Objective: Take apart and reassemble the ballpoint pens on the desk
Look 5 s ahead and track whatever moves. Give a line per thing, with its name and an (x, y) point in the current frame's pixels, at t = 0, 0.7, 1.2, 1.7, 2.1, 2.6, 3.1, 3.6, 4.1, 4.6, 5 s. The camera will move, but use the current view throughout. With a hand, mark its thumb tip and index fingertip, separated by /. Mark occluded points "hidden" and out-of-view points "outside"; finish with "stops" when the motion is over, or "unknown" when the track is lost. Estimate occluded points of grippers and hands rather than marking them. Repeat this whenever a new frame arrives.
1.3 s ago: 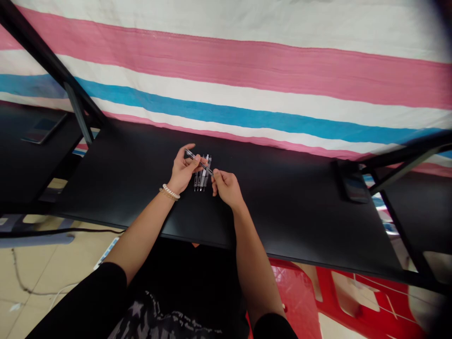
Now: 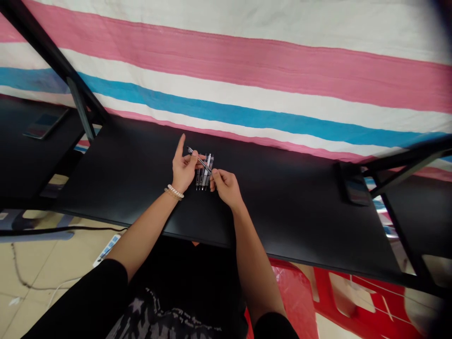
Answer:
dark grey ballpoint pen: (201, 161) (207, 158) (242, 161) (246, 162) stops
dark grey ballpoint pen: (210, 174) (210, 174) (210, 174) (212, 170) (215, 172) (207, 158) (205, 161) (205, 160) (204, 160) (199, 157) (204, 160)
left hand: (199, 151)/(191, 138) (198, 150)/(190, 139) (200, 157)/(197, 153) (200, 157)/(196, 156) (200, 158)/(197, 157) (204, 154)/(201, 147) (203, 153)/(199, 155) (200, 150)/(196, 153) (200, 149)/(196, 153) (193, 146)/(190, 149) (202, 151)/(198, 155)
right hand: (212, 168)/(211, 181) (218, 165)/(217, 176) (241, 170)/(243, 171) (207, 177)/(205, 178) (211, 181)/(209, 182) (213, 169)/(215, 166) (213, 169)/(207, 168) (212, 171)/(212, 165) (213, 169)/(213, 165) (218, 165)/(217, 163) (216, 166)/(213, 169)

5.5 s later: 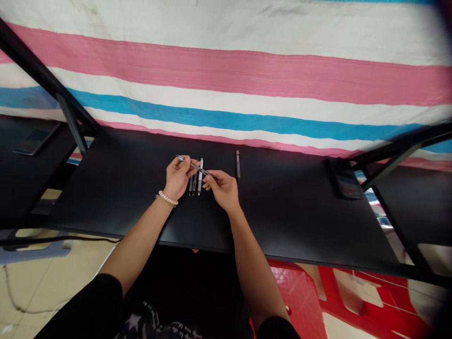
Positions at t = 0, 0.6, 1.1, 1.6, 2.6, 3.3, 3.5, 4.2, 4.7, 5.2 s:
dark grey ballpoint pen: (194, 166) (194, 166) (195, 166) (194, 167) (184, 178) (187, 171) (210, 160) (233, 167) stops
white ballpoint pen: (201, 177) (201, 177) (201, 177) (201, 177) (201, 177) (201, 177) (201, 177) (204, 175) (205, 163) (195, 167)
left hand: (191, 156)/(189, 160) (191, 156)/(189, 160) (192, 157)/(189, 160) (193, 158)/(190, 160) (164, 151)/(170, 170) (163, 149)/(183, 158) (182, 152)/(197, 153) (184, 158)/(190, 159) (188, 158)/(188, 156) (193, 160)/(192, 153)
right hand: (205, 175)/(205, 173) (209, 172)/(207, 175) (209, 172)/(205, 179) (207, 173)/(206, 180) (213, 168)/(208, 176) (194, 184)/(194, 180) (213, 173)/(213, 170) (198, 186)/(198, 188) (206, 176)/(209, 176) (201, 178)/(200, 176)

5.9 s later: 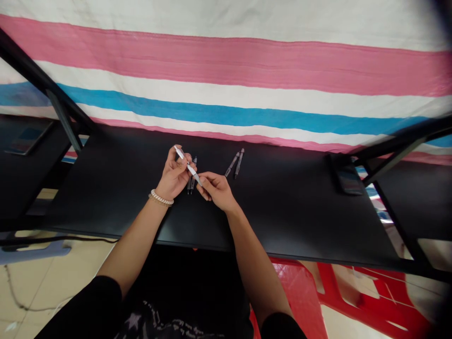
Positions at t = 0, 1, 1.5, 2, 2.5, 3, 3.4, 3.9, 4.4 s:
right hand: (200, 177)/(195, 180) (206, 171)/(205, 168) (208, 169)/(207, 167) (208, 170)/(208, 167) (206, 171)/(205, 169) (208, 171)/(212, 161) (208, 170)/(217, 160) (209, 170)/(224, 156) (207, 171)/(216, 159)

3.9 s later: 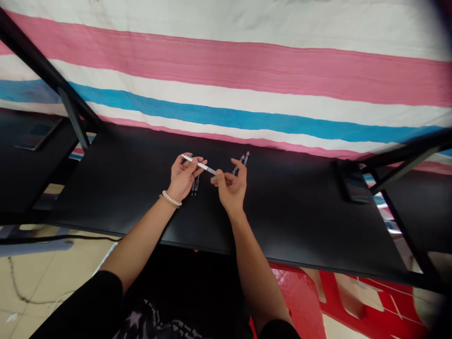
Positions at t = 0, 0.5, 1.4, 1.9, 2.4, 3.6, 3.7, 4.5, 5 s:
white ballpoint pen: (201, 165) (201, 165) (186, 177) (185, 175) (182, 172) stops
left hand: (198, 158)/(191, 156) (199, 158)/(192, 156) (167, 152)/(172, 172) (164, 152)/(170, 172) (159, 150)/(170, 170) stops
right hand: (215, 172)/(230, 159) (213, 173)/(221, 162) (204, 177)/(207, 171) (207, 175)/(209, 170) (208, 177)/(211, 175) (210, 177)/(217, 179) (210, 178)/(215, 179) (203, 177)/(206, 184) (204, 176)/(207, 182)

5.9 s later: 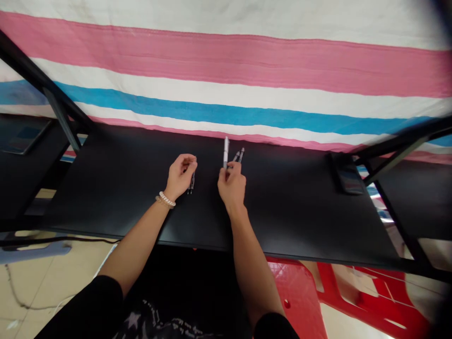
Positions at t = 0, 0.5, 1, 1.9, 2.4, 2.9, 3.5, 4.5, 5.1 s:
white ballpoint pen: (226, 156) (233, 164) (228, 162) stops
dark grey ballpoint pen: (193, 176) (195, 173) (197, 170) (191, 163) (192, 163) (191, 162) (191, 163) (195, 165) (195, 165)
left hand: (195, 161)/(196, 160) (198, 172)/(199, 166) (198, 166)/(201, 163) (195, 158)/(196, 161) stops
right hand: (221, 170)/(223, 165) (225, 173)/(231, 167) (212, 168)/(211, 172) (206, 168)/(202, 173) (205, 170)/(203, 169) (204, 171)/(203, 166) (202, 173)/(202, 167) (204, 171)/(208, 170) (203, 171)/(206, 168)

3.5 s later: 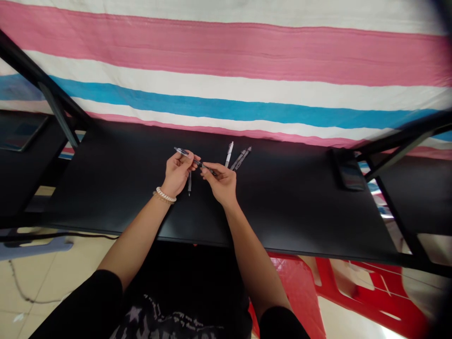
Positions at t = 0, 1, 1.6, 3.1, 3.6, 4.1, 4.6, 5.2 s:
right hand: (203, 169)/(203, 163) (204, 167)/(208, 166) (204, 167)/(206, 164) (207, 166)/(212, 160) (208, 166)/(210, 167) (209, 165)/(212, 166) stops

